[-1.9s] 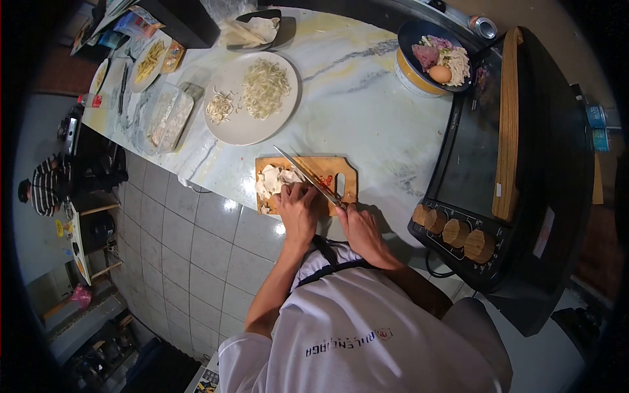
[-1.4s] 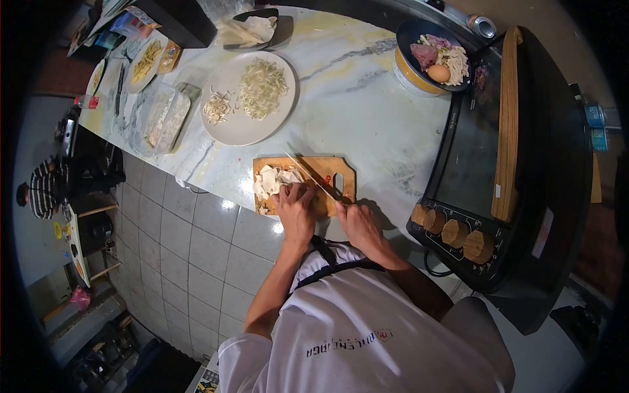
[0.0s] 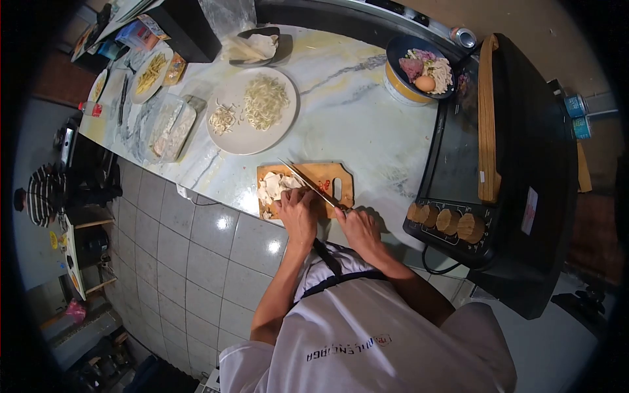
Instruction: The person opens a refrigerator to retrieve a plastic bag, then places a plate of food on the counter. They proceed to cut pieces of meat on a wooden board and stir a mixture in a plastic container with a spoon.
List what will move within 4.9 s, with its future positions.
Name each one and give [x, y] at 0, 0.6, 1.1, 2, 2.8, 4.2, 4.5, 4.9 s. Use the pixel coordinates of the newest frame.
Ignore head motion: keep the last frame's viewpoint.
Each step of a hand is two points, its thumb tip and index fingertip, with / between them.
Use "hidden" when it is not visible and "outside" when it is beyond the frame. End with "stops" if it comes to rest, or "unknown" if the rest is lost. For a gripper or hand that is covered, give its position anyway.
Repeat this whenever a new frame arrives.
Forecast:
kitchen knife: [314, 188] [313, 184] [339, 187] [328, 188] [315, 189] [318, 191] [319, 190] [322, 186]
right hand: [336, 210]/[350, 224] [341, 205]/[349, 218] [350, 204]/[353, 219] [345, 206]/[357, 220] [341, 209]/[353, 222] [338, 208]/[351, 222] [337, 208]/[349, 221] [342, 203]/[354, 220]

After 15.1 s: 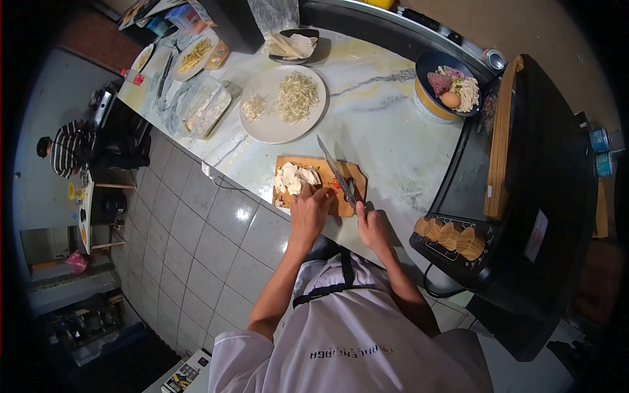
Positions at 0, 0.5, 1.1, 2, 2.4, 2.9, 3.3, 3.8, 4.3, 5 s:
kitchen knife: [341, 180] [339, 180] [339, 180] [339, 179] [341, 179] [352, 175] [363, 158] [366, 158] [367, 161] [259, 114]
wooden cutting board: [319, 185] [319, 185] [319, 185] [319, 185] [319, 185] [319, 185] [322, 185] [325, 186] [325, 184] [256, 178]
red chili pieces: [336, 184] [336, 184] [336, 184] [336, 184] [336, 184] [336, 184] [336, 184] [336, 184] [336, 184] [261, 158]
left hand: [329, 199]/[326, 191] [326, 204]/[322, 197] [324, 208]/[321, 204] [314, 208]/[311, 207] [246, 209]/[250, 208] [242, 202]/[242, 197] [269, 179]/[272, 177] [270, 169]/[276, 182] [269, 169]/[277, 184] [192, 208]/[214, 185]
right hand: [357, 203]/[364, 224] [357, 203]/[363, 224] [355, 204]/[363, 224] [356, 204]/[363, 223] [356, 203]/[365, 223] [362, 201]/[365, 225] [355, 191]/[363, 192] [358, 193]/[367, 191] [356, 188]/[368, 187] [280, 153]/[289, 143]

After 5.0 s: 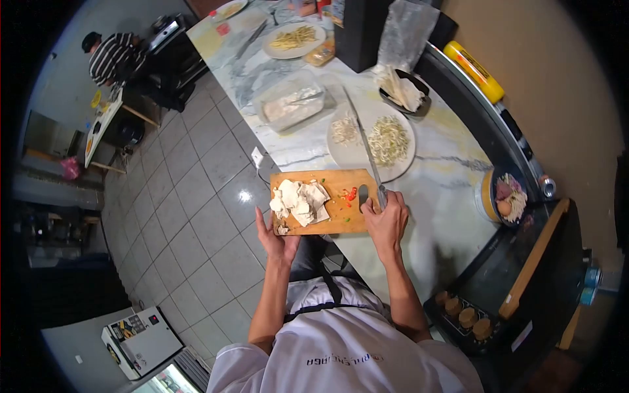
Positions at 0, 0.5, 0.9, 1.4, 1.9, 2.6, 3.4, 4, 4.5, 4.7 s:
kitchen knife: [368, 153] [297, 103] [294, 126] [305, 125] [308, 124] [307, 122] [313, 110] [359, 132] [415, 228] [426, 257]
wooden cutting board: [324, 202] [267, 157] [252, 140] hidden hidden [264, 153] [264, 154] [287, 166] [363, 219] [387, 239]
red chili pieces: [350, 195] [277, 140] [262, 123] hidden hidden [285, 109] stops
left hand: [256, 209]/[285, 193] [206, 164]/[229, 152] [197, 143]/[215, 131] unknown
right hand: [372, 200]/[382, 195] [304, 139]/[315, 134] [324, 127]/[329, 123] [333, 120]/[334, 116] [336, 117]/[334, 114] [335, 116]/[333, 111] [332, 108]/[336, 106] [381, 157]/[384, 159] [409, 261]/[400, 267] [410, 282]/[405, 287]

